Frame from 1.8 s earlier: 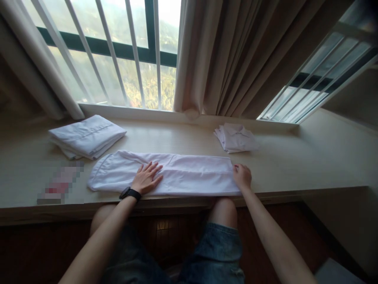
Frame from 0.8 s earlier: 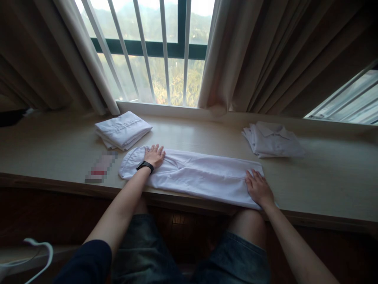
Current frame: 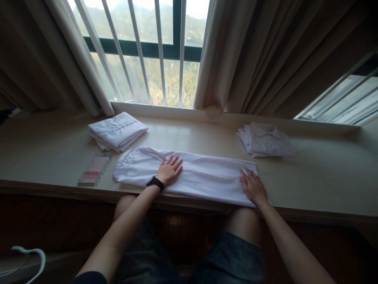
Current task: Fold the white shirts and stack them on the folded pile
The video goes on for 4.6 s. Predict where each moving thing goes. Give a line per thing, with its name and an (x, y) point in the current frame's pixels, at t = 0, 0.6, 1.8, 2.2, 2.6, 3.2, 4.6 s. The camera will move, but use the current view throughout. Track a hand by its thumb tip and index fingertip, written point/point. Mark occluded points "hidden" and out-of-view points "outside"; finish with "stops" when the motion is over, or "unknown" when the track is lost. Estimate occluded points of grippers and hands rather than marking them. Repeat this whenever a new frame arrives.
white collared shirt: (185, 174) (180, 171) (179, 171) (182, 172) (182, 171) (179, 171) (164, 170)
left hand: (183, 168)/(184, 160) (166, 162)/(167, 154) (164, 163)/(167, 152) (184, 171)/(187, 161) (186, 175)/(188, 165) (186, 175)/(188, 166) (184, 172)/(185, 170)
right hand: (242, 178)/(241, 171) (255, 179)/(255, 171) (267, 200)/(270, 205) (266, 192)/(267, 190) (263, 187)/(264, 183) unknown

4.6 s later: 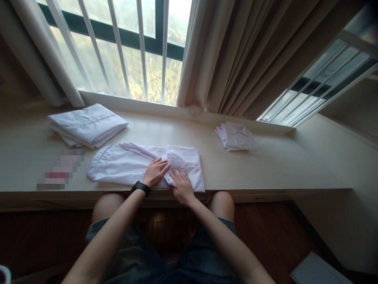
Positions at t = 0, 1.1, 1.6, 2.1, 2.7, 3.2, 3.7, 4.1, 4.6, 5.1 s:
left hand: (169, 166)/(170, 165) (170, 172)/(168, 173) (168, 170)/(166, 172) (166, 165)/(167, 170) (169, 173)/(170, 171) (168, 169)/(168, 168) (168, 167)/(165, 167) (171, 169)/(173, 158) (173, 175)/(173, 163) (167, 174)/(164, 163)
right hand: (172, 185)/(169, 172) (176, 158)/(174, 158) unknown

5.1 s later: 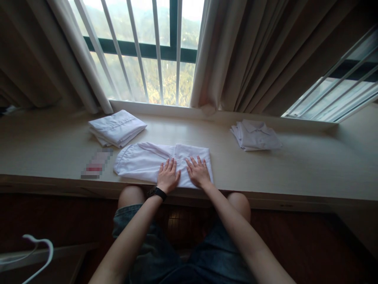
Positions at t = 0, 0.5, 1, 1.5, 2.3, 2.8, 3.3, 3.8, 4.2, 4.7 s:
left hand: (180, 171)/(177, 161) (120, 177)/(113, 174) (128, 163)/(125, 159) (128, 161)/(117, 158) (155, 173)/(148, 175) (154, 174)/(149, 176) (155, 174)/(149, 177) (154, 174)/(149, 177) (152, 174)/(148, 176) (147, 171)/(140, 176)
right hand: (188, 168)/(186, 160) (174, 165)/(176, 157) (174, 166)/(176, 157) (174, 166)/(176, 158) (176, 165)/(178, 159) (173, 158)/(175, 158) (173, 183)/(170, 173) (176, 181)/(172, 177) (183, 187)/(179, 177) (190, 188)/(184, 182)

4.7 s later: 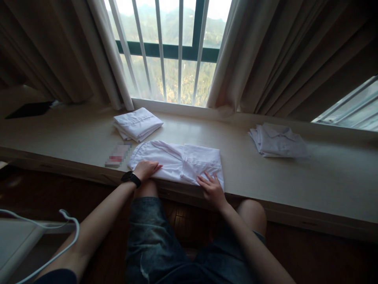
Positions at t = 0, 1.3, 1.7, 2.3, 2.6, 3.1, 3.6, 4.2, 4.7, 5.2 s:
left hand: (162, 166)/(155, 170) (144, 168)/(143, 170) (144, 173)/(141, 177) (169, 178)/(174, 169) (174, 179)/(177, 169) (178, 179)/(181, 168) (179, 168)/(181, 159) (194, 169)/(194, 159) (188, 167)/(189, 159) (170, 167)/(170, 159)
right hand: (202, 187)/(196, 181) (175, 168)/(176, 166) (176, 171)/(178, 170) (176, 168)/(174, 165) (182, 183)/(182, 166) (188, 181)/(183, 175) (195, 175)/(192, 170) (201, 170)/(204, 161) (195, 164)/(195, 156) (192, 166)/(192, 159)

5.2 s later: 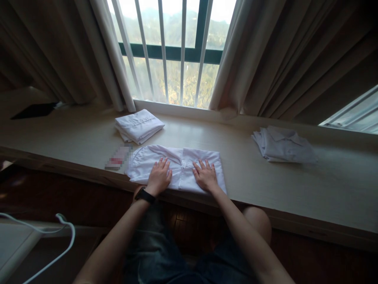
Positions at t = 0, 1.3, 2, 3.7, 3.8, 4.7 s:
white collared shirt: (176, 168) (173, 169) (176, 170) (207, 170) (206, 171) (197, 171)
left hand: (170, 171)/(170, 162) (136, 175)/(137, 173) (134, 169)/(131, 167) (200, 173)/(203, 166) (199, 176)/(203, 168) (207, 185)/(205, 172)
right hand: (193, 170)/(193, 163) (181, 160)/(181, 152) (186, 173)/(187, 164) unknown

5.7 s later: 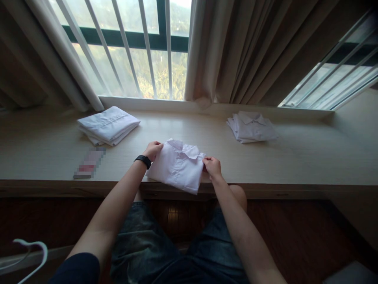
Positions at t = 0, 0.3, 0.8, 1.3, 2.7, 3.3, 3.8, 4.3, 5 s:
left hand: (165, 145)/(164, 147) (167, 150)/(163, 151) (173, 148)/(180, 140) (165, 150)/(164, 148) (168, 152)/(163, 151) (166, 158)/(162, 160) (166, 161)/(165, 166) (164, 149)/(163, 147) (163, 151)/(161, 145)
right hand: (203, 159)/(203, 160) (201, 162)/(204, 162) (195, 160)/(197, 158) (205, 160)/(205, 159) (199, 164)/(204, 160) (197, 171)/(202, 164) (201, 153)/(203, 156) (199, 149)/(201, 151) (197, 150)/(200, 149)

